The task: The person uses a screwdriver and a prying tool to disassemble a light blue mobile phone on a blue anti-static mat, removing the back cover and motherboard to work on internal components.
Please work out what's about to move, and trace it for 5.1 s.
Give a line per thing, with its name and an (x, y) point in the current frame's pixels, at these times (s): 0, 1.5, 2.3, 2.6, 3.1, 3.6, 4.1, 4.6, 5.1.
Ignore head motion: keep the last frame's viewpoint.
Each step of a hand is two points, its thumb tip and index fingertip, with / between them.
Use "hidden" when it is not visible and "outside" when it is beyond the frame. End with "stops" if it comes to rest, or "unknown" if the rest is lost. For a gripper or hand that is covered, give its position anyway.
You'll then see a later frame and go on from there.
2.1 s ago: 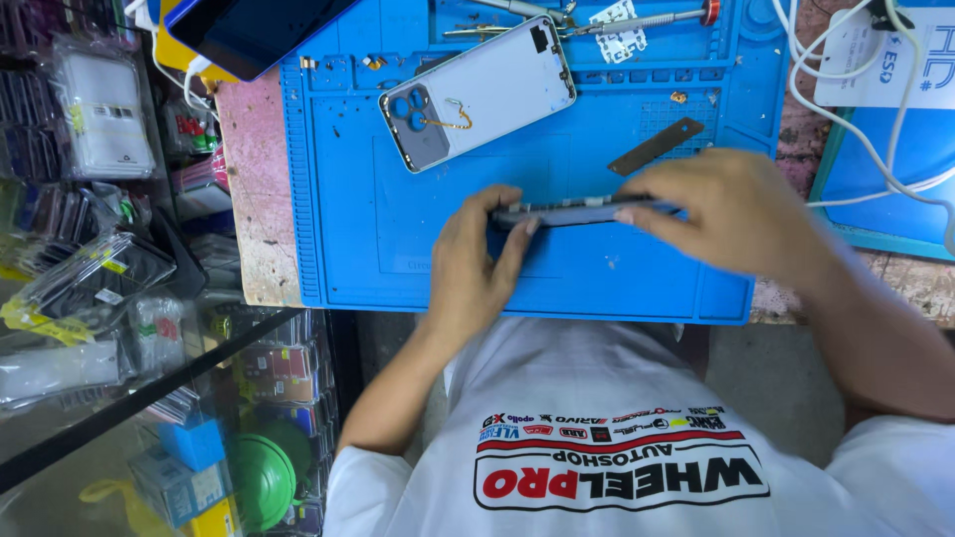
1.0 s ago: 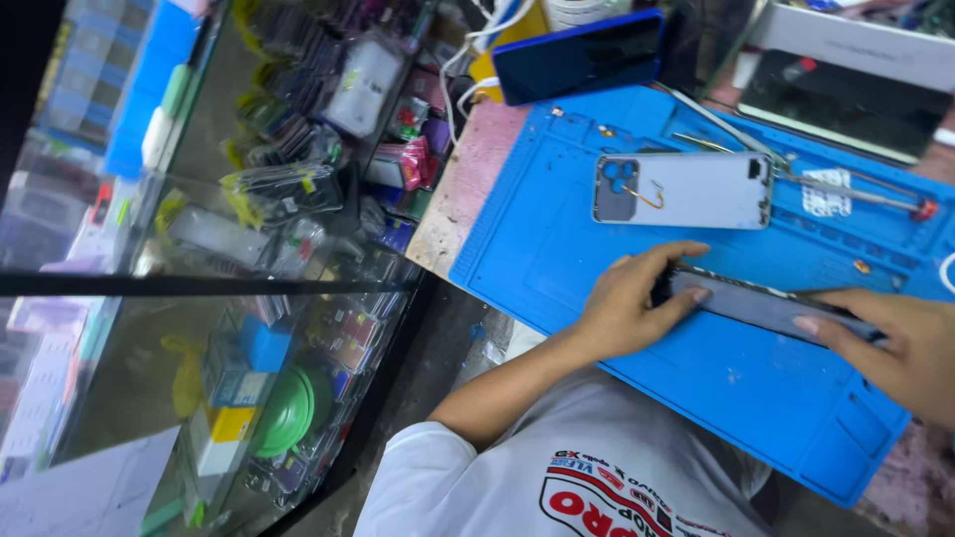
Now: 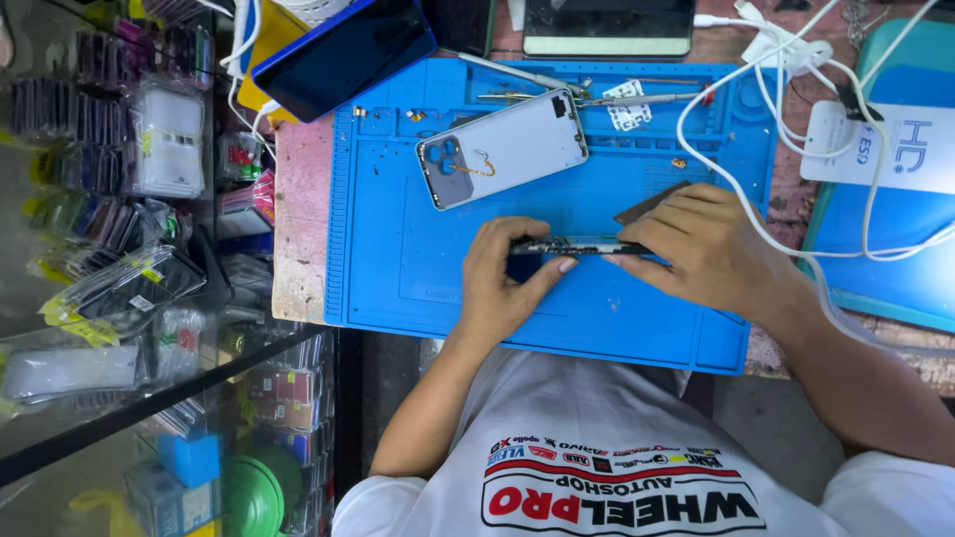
opened phone with exposed battery: (591, 248) (586, 241) (584, 245) (585, 250) (567, 235) (566, 245) (574, 247) stops
left hand: (570, 260)/(541, 226) (575, 249)/(553, 211) (575, 253)/(551, 211) (561, 259)/(529, 210) (473, 358)/(446, 342) (509, 360)/(452, 332) (512, 359)/(457, 328) (507, 340)/(452, 320) (500, 339)/(437, 325)
right hand: (619, 266)/(631, 240) (631, 265)/(611, 244) (628, 266)/(605, 253) (619, 267)/(622, 229) (607, 279)/(609, 260) (596, 301)/(587, 225) (601, 293)/(593, 217) (600, 302)/(588, 213) (603, 294)/(592, 206)

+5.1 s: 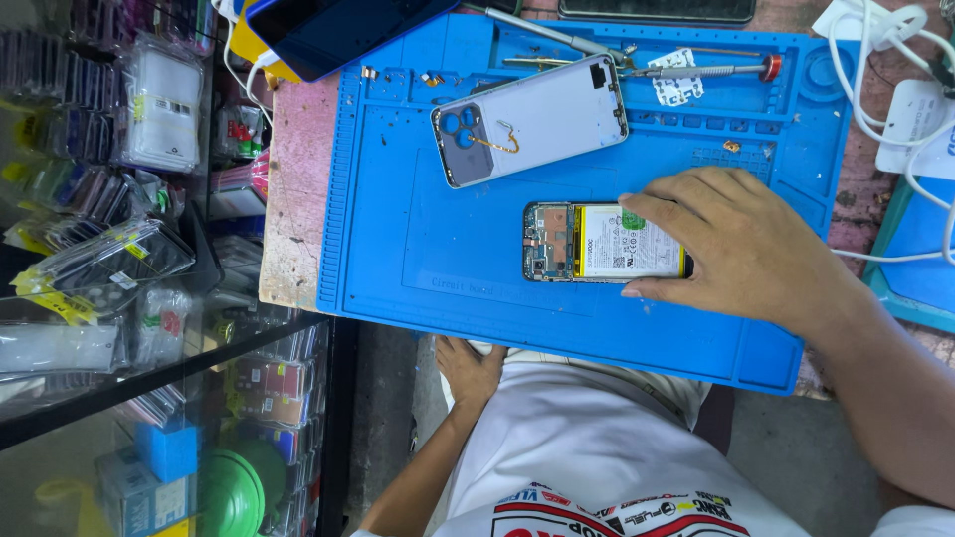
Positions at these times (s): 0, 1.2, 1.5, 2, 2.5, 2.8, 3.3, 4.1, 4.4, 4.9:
opened phone with exposed battery: (609, 243) (590, 262) (606, 262) (615, 262) (621, 262) (630, 263) (614, 288) stops
light blue phone back cover: (530, 121) (530, 121) (530, 121) (530, 121) (530, 121) (530, 121) (530, 121) (565, 182) (571, 170) (584, 208)
smartphone in dark blue case: (343, 22) (343, 22) (343, 22) (343, 22) (343, 22) (343, 22) (343, 22) (343, 22) (343, 22) (345, 45)
left hand: (507, 337)/(443, 318) (509, 329)/(446, 306) (505, 328)/(445, 306) (506, 329)/(446, 306) (507, 329)/(447, 307) (508, 334)/(452, 310) (521, 373)/(489, 329) (482, 195)/(484, 179) (505, 131)/(510, 129) (422, 74)/(383, 39)
right hand: (633, 296)/(631, 203) (636, 289)/(632, 201) (637, 291)/(632, 196) (636, 294)/(634, 201) (637, 294)/(636, 205) (643, 298)/(637, 206) (678, 223)/(671, 193) (723, 165)/(718, 138) (724, 144)/(713, 125) (635, 269)/(643, 171)

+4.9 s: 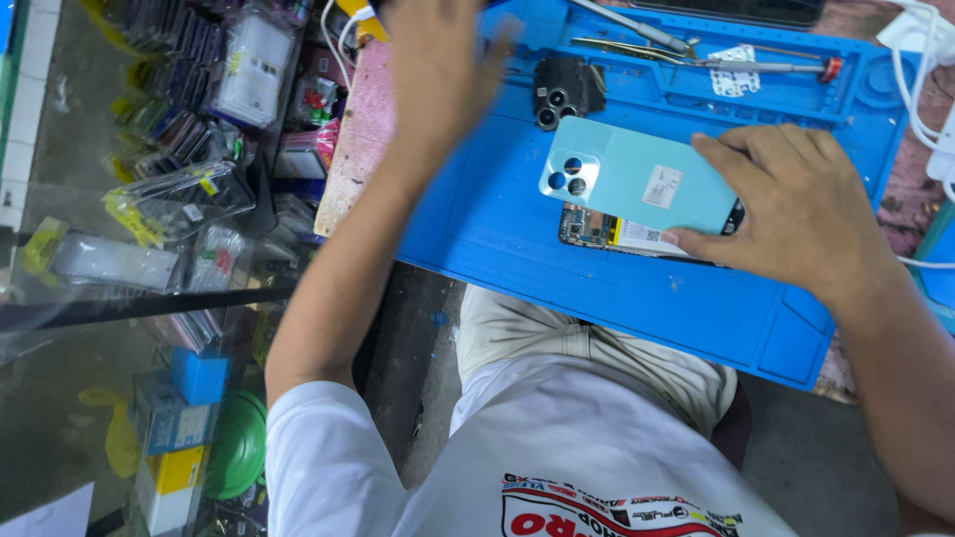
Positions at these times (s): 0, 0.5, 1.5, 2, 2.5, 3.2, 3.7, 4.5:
light blue phone back cover: (639, 176) (629, 176) (629, 176) (649, 188) (665, 173) (610, 197) stops
smartphone in dark blue case: outside (454, 7) (785, 373) (802, 314) (850, 277) (855, 256) (836, 257) (823, 277)
white charging cable: hidden hidden (558, 293) (537, 232) (585, 235) (543, 199) (546, 201) (526, 271)
left hand: (510, 27)/outside (450, 15)/outside (520, 151)/(512, 128) (618, 202)/(567, 112) (630, 165)/(613, 108) (506, 97)/(525, 65) (834, 225)/(828, 146) (647, 337)/(642, 283)
right hand: (678, 242)/(702, 145) (679, 207)/(723, 129) (832, 414)/(734, 362) (892, 381)/(753, 312) (840, 340)/(802, 255) (801, 320)/(788, 251) (771, 335)/(765, 273) (881, 329)/(789, 266)

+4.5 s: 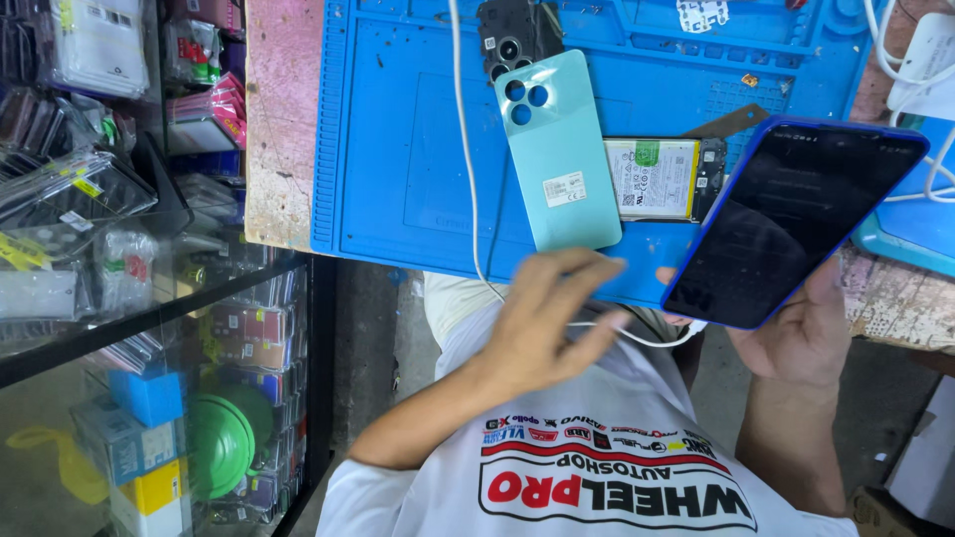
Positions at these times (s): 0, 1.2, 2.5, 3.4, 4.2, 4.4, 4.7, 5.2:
light blue phone back cover: (557, 152) outside outside outside stops
smartphone in dark blue case: (791, 224) (806, 201) (717, 4) (752, 28) (738, 50) stops
white charging cable: (476, 246) (497, 254) (436, 229) (456, 152) (470, 157) (467, 163) (470, 152) (467, 146)
left hand: (616, 311)/(607, 257) outside outside (659, 138)/outside (658, 149)/outside (673, 132)/outside (640, 167)/outside (640, 174)/outside
right hand: (845, 270)/(749, 207) (865, 245)/(792, 204) (817, 33)/(706, 19) (718, 161)/(744, 14) (705, 181)/(730, 39) (694, 182)/(721, 45) stops

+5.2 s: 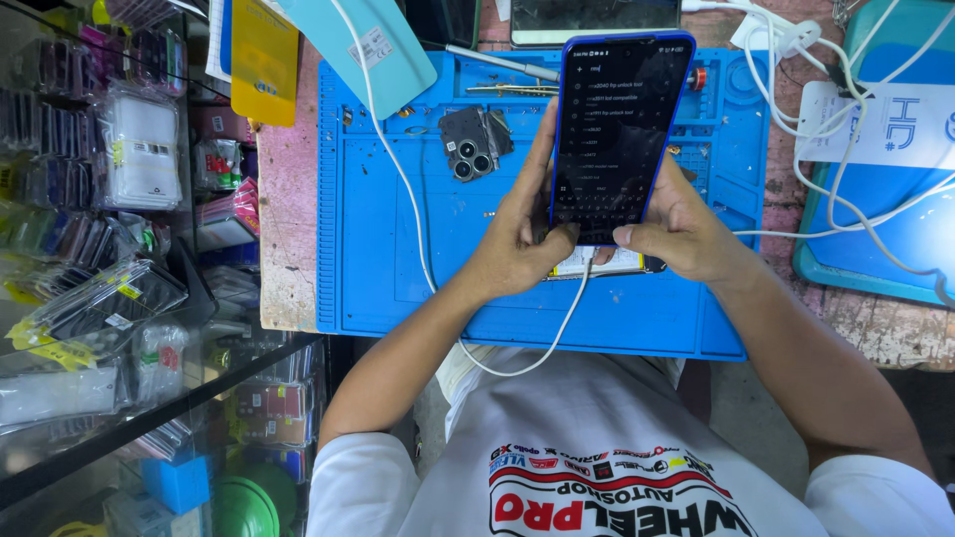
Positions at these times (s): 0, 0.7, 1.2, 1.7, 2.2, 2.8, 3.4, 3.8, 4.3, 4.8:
smartphone in dark blue case: (618, 137) (626, 144) (630, 129) (636, 115) (633, 128) (638, 124) (632, 135) (635, 136) (633, 120) (627, 125)
white charging cable: (419, 231) (419, 231) (413, 253) (425, 328) (419, 328) (423, 328) (436, 317) (440, 312) (454, 306) (440, 273)
left hand: (565, 237)/(548, 105) (577, 227)/(554, 113) (458, 141)/(364, 116) (300, 132)/(273, 110) (322, 128)/(308, 101) (325, 135)/(314, 110) (338, 131)/(327, 110) (340, 136)/(333, 114) (363, 160)/(352, 138) (380, 161)/(309, 128)
right hand: (616, 235)/(614, 129) (623, 235)/(620, 133) (638, 224)/(610, 129) (645, 223)/(622, 129) (635, 230)/(611, 147) (646, 216)/(623, 129) (645, 201)/(634, 130) (649, 204)/(635, 134) (679, 130)/(640, 116) (686, 139)/(629, 118)

